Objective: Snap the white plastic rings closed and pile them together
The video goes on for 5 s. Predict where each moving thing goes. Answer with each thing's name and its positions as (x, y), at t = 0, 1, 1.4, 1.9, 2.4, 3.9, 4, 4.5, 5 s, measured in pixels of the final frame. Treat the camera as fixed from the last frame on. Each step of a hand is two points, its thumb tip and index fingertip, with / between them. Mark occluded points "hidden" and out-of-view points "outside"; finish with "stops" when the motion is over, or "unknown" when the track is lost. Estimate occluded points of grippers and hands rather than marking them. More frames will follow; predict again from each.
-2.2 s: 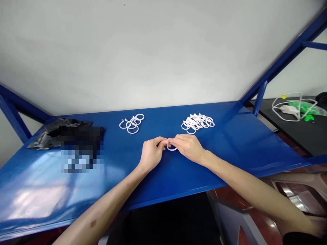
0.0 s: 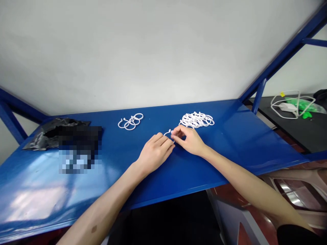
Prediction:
white plastic ring: (169, 135) (173, 139) (174, 138) (173, 139) (172, 143) hidden hidden hidden hidden
white plastic ring: (138, 116) (138, 116) (138, 116) (138, 116) (138, 116) (168, 133) (168, 132) (175, 132) (175, 133)
white plastic ring: (134, 120) (134, 120) (134, 120) (134, 120) (134, 120) (169, 139) (172, 141) (169, 143) (155, 132)
left hand: (174, 145)/(171, 148) (152, 127)/(143, 121) (130, 120)/(114, 115) (152, 127)/(151, 123) (170, 138)/(171, 142) (168, 141)/(169, 142) (171, 145)/(171, 146) (167, 146)/(168, 147) (173, 145)/(172, 139)
right hand: (172, 136)/(173, 136) (173, 136)/(172, 136) (173, 135)/(172, 135) (172, 136)/(171, 135) (170, 139)/(169, 141) (171, 136)/(168, 136) (171, 136)/(169, 136) (176, 130)/(176, 131) (176, 130)/(176, 131)

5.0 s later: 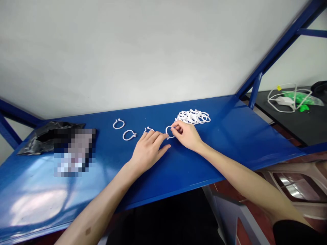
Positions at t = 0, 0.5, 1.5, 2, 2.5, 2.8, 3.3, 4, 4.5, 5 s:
white plastic ring: (170, 132) (168, 136) (164, 141) hidden hidden hidden hidden hidden hidden hidden
white plastic ring: (149, 132) (149, 132) (149, 132) (149, 133) (154, 130) (164, 135) (167, 136) (167, 143) (177, 131) hidden
white plastic ring: (129, 135) (129, 135) (129, 135) (129, 135) (129, 135) (129, 135) (129, 135) (129, 135) (136, 134) (143, 133)
left hand: (168, 144)/(167, 137) (160, 136)/(162, 134) (159, 139)/(163, 140) (156, 136)/(153, 132) (157, 134)/(156, 136) (168, 143)/(166, 144) (162, 136)/(162, 134) (161, 141)/(165, 143) (147, 131)/(144, 125) (146, 135)/(144, 137)
right hand: (171, 128)/(171, 129) (168, 134)/(161, 130) (168, 140)/(159, 136) (187, 111)/(184, 110) (181, 116)/(177, 112) (166, 135)/(163, 131) (167, 135)/(166, 134) (166, 140)/(165, 144) (174, 127)/(173, 129) (177, 124)/(177, 125)

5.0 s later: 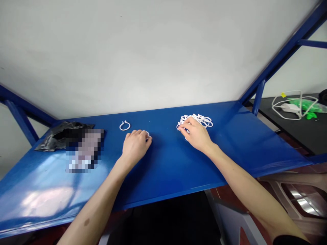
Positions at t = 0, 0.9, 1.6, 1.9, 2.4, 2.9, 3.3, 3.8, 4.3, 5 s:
white plastic ring: (147, 135) (168, 144) (167, 140) (168, 144) (170, 146) (168, 152) (171, 147) hidden hidden hidden
white plastic ring: (125, 126) (125, 126) (125, 126) (125, 126) (125, 126) (125, 126) (125, 126) (137, 126) (151, 127) (167, 138)
left hand: (150, 137)/(147, 139) (166, 137)/(166, 139) (166, 138)/(164, 139) (165, 138)/(163, 143) (165, 141)/(162, 145) (166, 147)/(160, 144) (166, 140)/(165, 142) (139, 127)/(133, 122) (153, 131)/(152, 133) (165, 137)/(162, 137)
right hand: (180, 128)/(179, 129) (170, 138)/(166, 138) (170, 137)/(165, 138) (169, 140)/(162, 140) (170, 143)/(164, 145) (167, 148)/(162, 150) (169, 142)/(165, 144) (188, 118)/(186, 116) (187, 120)/(185, 113) (171, 136)/(167, 134)

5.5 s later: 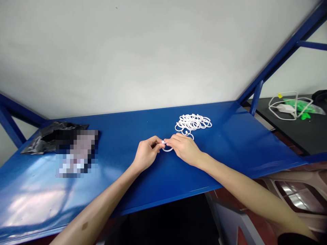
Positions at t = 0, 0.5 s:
white plastic ring: (168, 146) (173, 137)
left hand: (164, 143)/(163, 146) (165, 140)/(163, 137)
right hand: (168, 144)/(163, 143) (172, 133)/(168, 131)

